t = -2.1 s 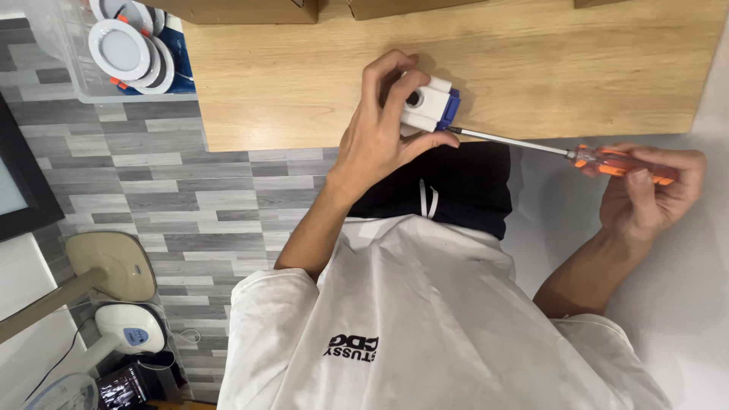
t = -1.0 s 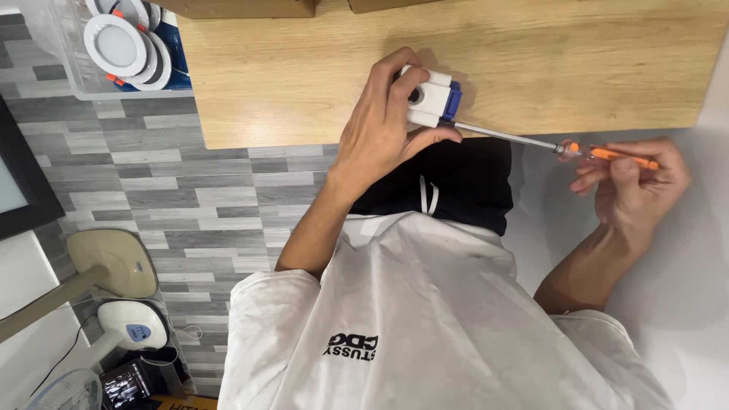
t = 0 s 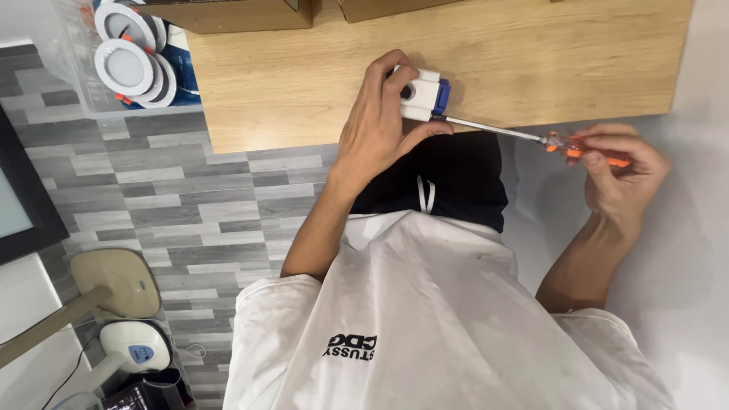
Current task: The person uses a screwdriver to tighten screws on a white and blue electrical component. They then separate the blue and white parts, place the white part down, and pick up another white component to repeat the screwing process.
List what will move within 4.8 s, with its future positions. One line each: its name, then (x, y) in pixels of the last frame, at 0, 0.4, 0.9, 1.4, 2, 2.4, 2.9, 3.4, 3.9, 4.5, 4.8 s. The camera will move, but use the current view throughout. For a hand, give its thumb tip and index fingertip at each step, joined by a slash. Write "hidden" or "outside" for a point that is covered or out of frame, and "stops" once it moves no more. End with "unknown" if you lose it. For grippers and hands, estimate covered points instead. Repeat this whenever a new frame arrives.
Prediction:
orange-handled screwdriver: (542, 140) (542, 136) (544, 135) (541, 132) (542, 130) (542, 128) (545, 133) (549, 131) (546, 139) (548, 148) (543, 156)
small silver screw: hidden hidden hidden hidden hidden hidden hidden (431, 109) (431, 114) (443, 134) (442, 137)
left hand: (453, 127)/(413, 70) (431, 121)/(418, 76) (429, 117)/(418, 71) (430, 117)/(418, 72) (429, 116)/(416, 71) (430, 115)/(414, 70) (428, 113)/(412, 68) (428, 117)/(410, 71) (430, 117)/(410, 69) (424, 117)/(407, 72) (424, 118)/(409, 72)
right hand: (588, 152)/(588, 143) (607, 122)/(575, 138) (579, 156)/(597, 139) (577, 149)/(586, 143) (582, 145)/(588, 138) (595, 125)/(580, 133) (610, 125)/(576, 141) (580, 150)/(601, 129) (582, 155)/(597, 151) (581, 159)/(592, 155) (596, 136)/(577, 157)

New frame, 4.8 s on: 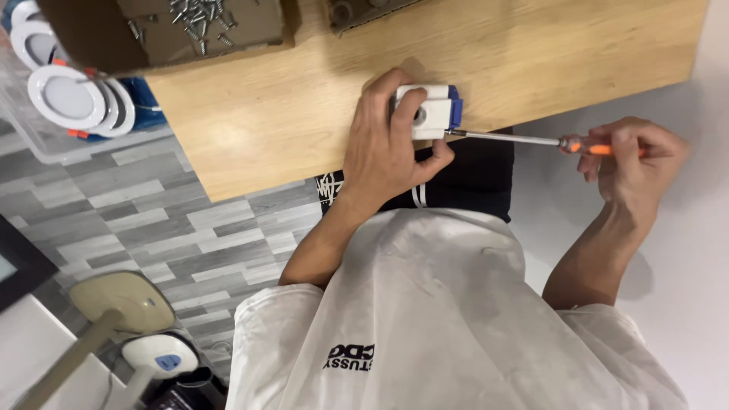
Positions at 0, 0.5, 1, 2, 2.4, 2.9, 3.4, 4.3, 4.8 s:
orange-handled screwdriver: (559, 142) (571, 119) (575, 114) (599, 89) (599, 87) (579, 97) (565, 111) (561, 110) (556, 109)
white and blue electrical component: (429, 112) (432, 109) (447, 118) (438, 114) (441, 98) (435, 99) stops
left hand: (438, 132)/(420, 93) (442, 133)/(423, 90) (484, 140)/(493, 141) (469, 154)/(443, 75) (466, 117)/(461, 78) (463, 110)/(456, 88) stops
right hand: (618, 121)/(595, 139) (605, 133)/(626, 138) (614, 124)/(634, 134) (693, 85)/(676, 75) (701, 81)/(681, 71) (674, 86)/(664, 75) (637, 102)/(611, 97) (619, 108)/(608, 97) (624, 81)/(596, 96)

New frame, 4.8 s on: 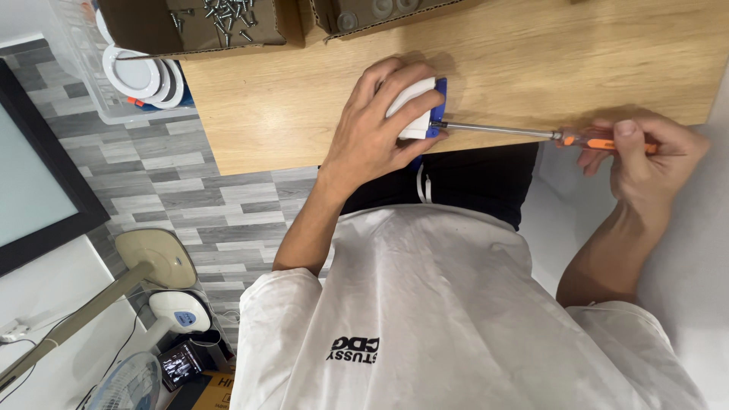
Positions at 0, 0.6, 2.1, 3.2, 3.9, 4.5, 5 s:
left hand: (449, 125)/(438, 98) (449, 127)/(437, 98) (429, 125)/(438, 100) (429, 122)/(438, 100) (436, 121)/(440, 98) stops
right hand: (621, 115)/(597, 128) (630, 125)/(593, 126) (621, 125)/(601, 132) (629, 132)/(611, 119) (597, 152)/(614, 157) (620, 149)/(626, 141) (623, 161)/(634, 122)

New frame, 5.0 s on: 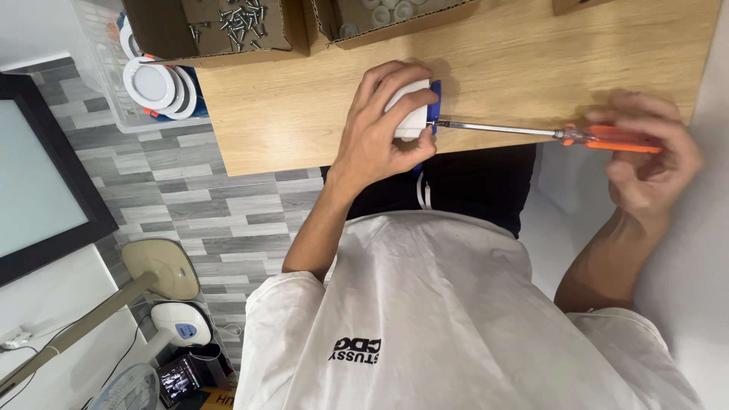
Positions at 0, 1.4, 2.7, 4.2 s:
orange-handled screwdriver: (556, 133) (584, 131) (568, 138) (548, 149)
left hand: (431, 120)/(433, 100) (246, 25)/(229, 13) (441, 139)/(424, 125) (431, 134)/(442, 118)
right hand: (609, 158)/(618, 122) (642, 151)/(651, 139) (654, 148)/(656, 131) (620, 133)/(595, 147)

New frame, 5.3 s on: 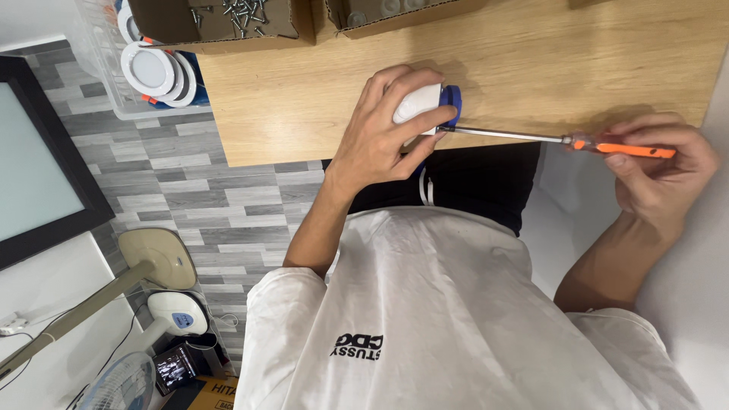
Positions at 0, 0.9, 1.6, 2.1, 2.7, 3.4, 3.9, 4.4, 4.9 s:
right hand: (608, 153)/(632, 140) (610, 156)/(616, 127) (648, 133)/(611, 130) (609, 154)/(632, 139) (603, 157)/(628, 149) (604, 160)/(632, 146) (610, 151)/(620, 135) (614, 146)/(613, 136) (625, 134)/(604, 137)

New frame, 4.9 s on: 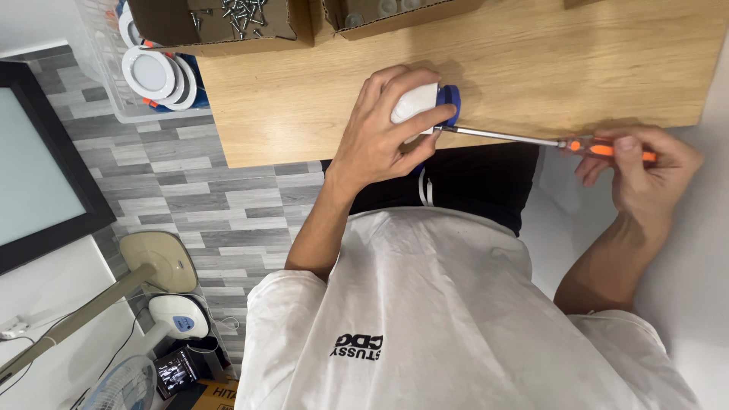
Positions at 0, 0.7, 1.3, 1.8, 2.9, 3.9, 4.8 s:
orange-handled screwdriver: (558, 143) (573, 145) (583, 146) (593, 135) (582, 136) (568, 140) (560, 141)
left hand: (431, 124)/(451, 111) (448, 133)/(448, 112) (380, 98)/(366, 95) (351, 85)/(337, 84) (447, 130)/(440, 117) (440, 129)/(446, 116) (438, 127)/(448, 114)
right hand: (622, 134)/(601, 136) (611, 163)/(631, 162) (624, 166)/(645, 167) (653, 156)/(675, 134) (664, 148)/(667, 130) (646, 143)/(649, 130) (637, 122)/(610, 134)

